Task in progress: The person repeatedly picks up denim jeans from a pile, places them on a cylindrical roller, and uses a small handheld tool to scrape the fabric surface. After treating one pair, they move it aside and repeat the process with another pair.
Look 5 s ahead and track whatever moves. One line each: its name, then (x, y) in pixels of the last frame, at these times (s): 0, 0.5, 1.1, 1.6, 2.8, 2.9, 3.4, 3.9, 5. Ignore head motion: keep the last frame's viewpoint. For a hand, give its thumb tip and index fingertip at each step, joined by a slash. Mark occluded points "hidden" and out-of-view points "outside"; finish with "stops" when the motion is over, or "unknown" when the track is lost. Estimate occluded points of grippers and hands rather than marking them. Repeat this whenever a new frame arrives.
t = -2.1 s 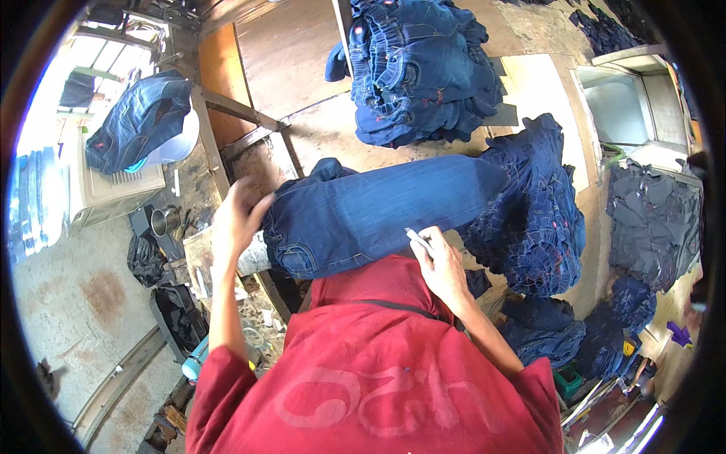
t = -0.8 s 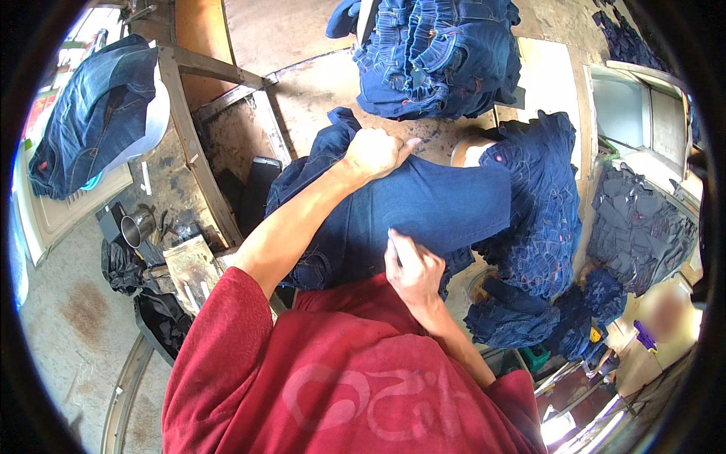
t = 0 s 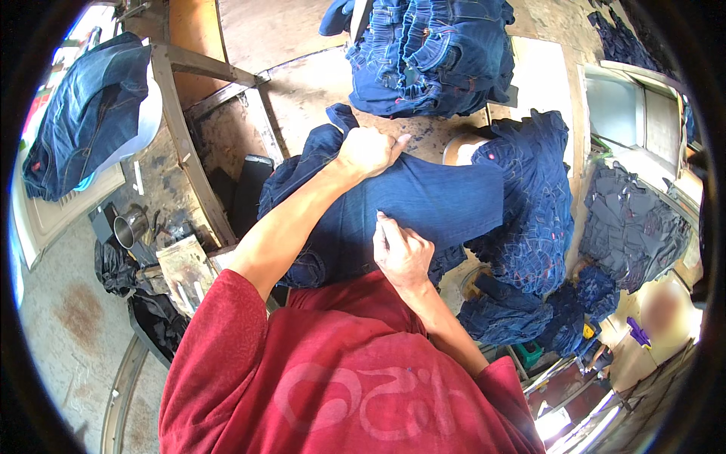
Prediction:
blue denim jeans: (380, 202) (381, 203) (383, 206) (381, 206) (369, 182) (369, 179) (367, 174) (366, 183) (365, 183)
small silver scraping tool: (381, 224) (385, 229) (391, 234) (391, 234) (396, 216) (400, 212) (414, 237) (418, 236) (419, 244)
left hand: (408, 144)/(381, 152) (408, 143)/(381, 152) (408, 143)/(380, 152) (407, 145)/(380, 154) (355, 245)/(347, 242) (352, 242)/(344, 240) (399, 256)/(396, 240) (371, 249)/(375, 255) (381, 256)/(380, 264)
right hand: (382, 226)/(381, 216) (386, 231)/(384, 225) (390, 234)/(389, 229) (390, 234)/(390, 226) (377, 218)/(381, 230) (380, 214)/(382, 225) (398, 232)/(404, 230) (406, 232)/(412, 238) (409, 240)/(417, 246)

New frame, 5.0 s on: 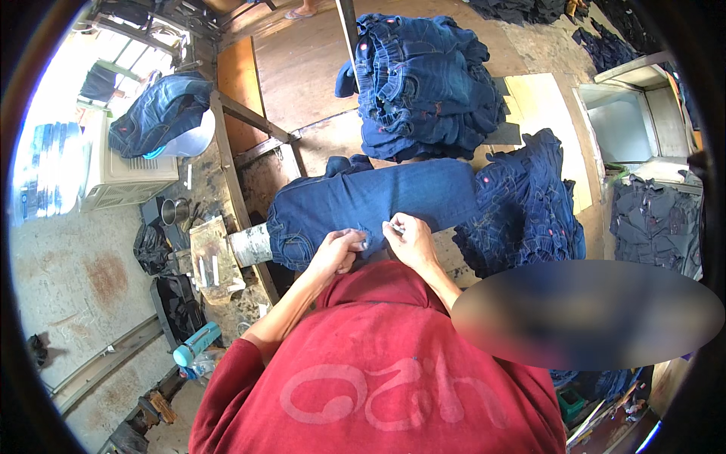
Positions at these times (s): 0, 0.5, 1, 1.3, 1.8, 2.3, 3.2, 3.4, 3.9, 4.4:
blue denim jeans: (369, 208) (369, 205) (369, 204) (370, 212) (369, 213) (554, 139) (422, 72) stops
blue denim jeans: hidden hidden hidden hidden hidden hidden (550, 228) (567, 209) (463, 189) (381, 205)
small silver scraping tool: (395, 228) (405, 218) (372, 231) (444, 200) (528, 198) (692, 190) (579, 243) (589, 215) (431, 245) (473, 208)
left hand: (360, 236)/(359, 243) (350, 251)/(354, 211) (346, 256)/(352, 210) (324, 228)/(331, 205) (290, 198)/(285, 200) (515, 80)/(505, 71) (446, 127)/(445, 125) (556, 213)/(545, 236) (394, 169)/(408, 172) (269, 183)/(242, 198)
right hand: (383, 223)/(394, 232) (397, 217)/(404, 219) (366, 231)/(382, 234) (443, 196)/(449, 208) (513, 183)/(518, 196) (690, 162)/(687, 168) (570, 248)/(580, 244) (573, 216)/(587, 215) (415, 259)/(428, 242) (492, 187)/(470, 188)

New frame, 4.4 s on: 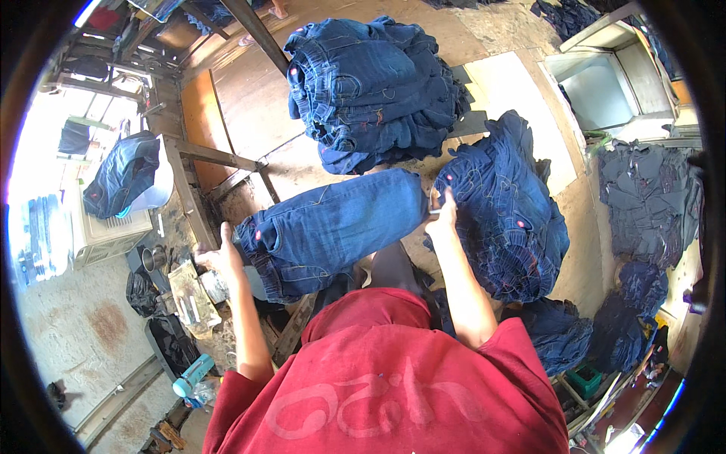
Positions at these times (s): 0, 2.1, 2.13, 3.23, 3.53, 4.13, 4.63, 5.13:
blue denim jeans: (331, 227) (338, 238) (337, 237) (325, 237) (329, 239) stops
small silver scraping tool: (434, 211) (356, 233) (355, 231) (348, 209) (360, 244) (359, 231) (359, 226) (360, 224)
left hand: (223, 224)/(203, 242) (383, 191)/(358, 182) (382, 191)/(356, 183) (370, 164)/(364, 152) stops
right hand: (450, 186)/(429, 191) (353, 232)/(353, 220) (353, 230)/(352, 219) (349, 209)/(349, 203) (359, 241)/(358, 229) (358, 227)/(357, 223) (359, 223)/(358, 219) (360, 219)/(359, 217)

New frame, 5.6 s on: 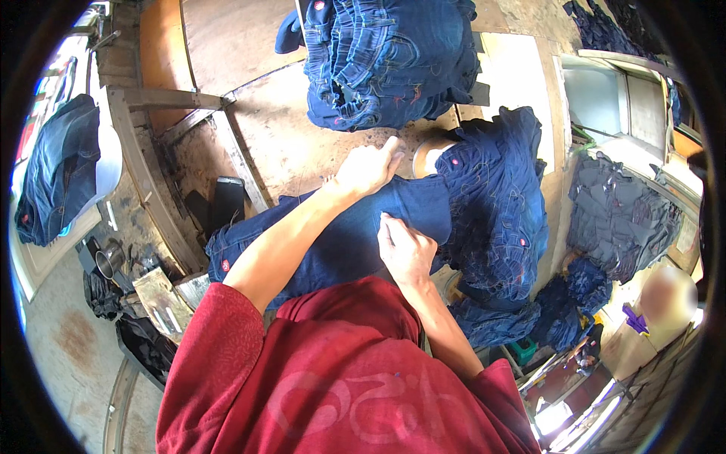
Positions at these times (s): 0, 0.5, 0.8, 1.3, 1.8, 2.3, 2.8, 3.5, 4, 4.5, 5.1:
blue denim jeans: (338, 242) (337, 241) (339, 238) (326, 250) (321, 246) (318, 246) (320, 249) (312, 254) (318, 244) stops
small silver scraping tool: (385, 224) (469, 239) (464, 223) (412, 237) (309, 267) (358, 204) (359, 197) (363, 187) (293, 251) stops
left hand: (399, 157)/(395, 141) (363, 165)/(346, 145) (287, 232)/(270, 204) (296, 235)/(293, 202) (285, 231)/(281, 212) (240, 292)/(228, 279) (249, 270)/(264, 259) (273, 259)/(238, 199) (291, 226)/(289, 210) stops
right hand: (384, 224)/(386, 225) (462, 231)/(454, 236) (452, 208)/(457, 229) (412, 242)/(421, 233) (308, 267)/(309, 254) (352, 203)/(353, 190) (352, 194)/(354, 181) (354, 187)/(369, 173) (293, 252)/(291, 243) (295, 252)/(296, 249) (297, 249)/(296, 246)

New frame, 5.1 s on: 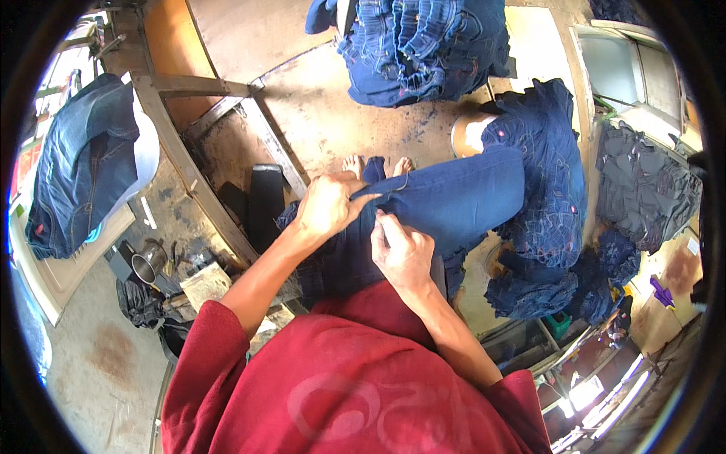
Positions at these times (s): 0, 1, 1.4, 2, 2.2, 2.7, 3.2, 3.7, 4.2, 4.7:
blue denim jeans: (405, 213) (406, 210) (408, 213) (409, 213) (409, 213) (410, 211) (411, 211) (411, 213) (406, 214) (428, 222)
small silver scraping tool: (381, 222) (387, 225) (390, 232) (391, 238) (390, 232) (394, 229) (398, 234) (400, 237) (458, 239) (472, 254)
left hand: (372, 199)/(365, 187) (372, 197)/(364, 187) (374, 194)/(364, 187) (375, 193)/(362, 189) (375, 193)/(360, 190) (375, 194)/(360, 190) (374, 192)/(359, 189) (375, 197)/(359, 184) (330, 264)/(298, 257) (348, 285)/(346, 277)
right hand: (381, 224)/(381, 221) (385, 222)/(384, 216) (388, 234)/(387, 225) (388, 238)/(387, 227) (390, 238)/(389, 226) (392, 237)/(393, 224) (395, 236)/(395, 222) (401, 238)/(403, 227) (455, 240)/(454, 229) (468, 254)/(467, 246)

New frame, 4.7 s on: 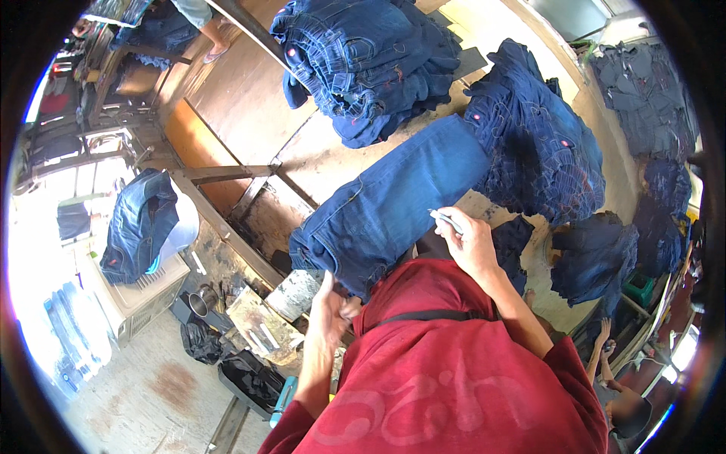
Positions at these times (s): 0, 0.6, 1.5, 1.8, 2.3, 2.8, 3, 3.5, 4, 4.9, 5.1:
small silver scraping tool: (446, 220) (427, 230) (430, 222) (432, 221) (427, 226) (426, 224) (426, 223) (428, 224) (426, 227) (418, 232) (388, 255)
left hand: (341, 278)/(346, 276) (347, 250)/(358, 240) (352, 272)/(359, 247) (348, 273)/(353, 249) (348, 282)/(354, 256) (346, 286)/(354, 266) (346, 287)/(354, 267) (345, 288)/(349, 261) stops
right hand: (440, 221)/(437, 214) (425, 235)/(423, 227) (425, 226)/(422, 214) (427, 225)/(425, 215) (423, 230)/(422, 220) (421, 228)/(419, 219) (420, 228)/(419, 219) (427, 229)/(424, 220) (421, 231)/(421, 223) (413, 238)/(415, 230) (382, 261)/(396, 258)

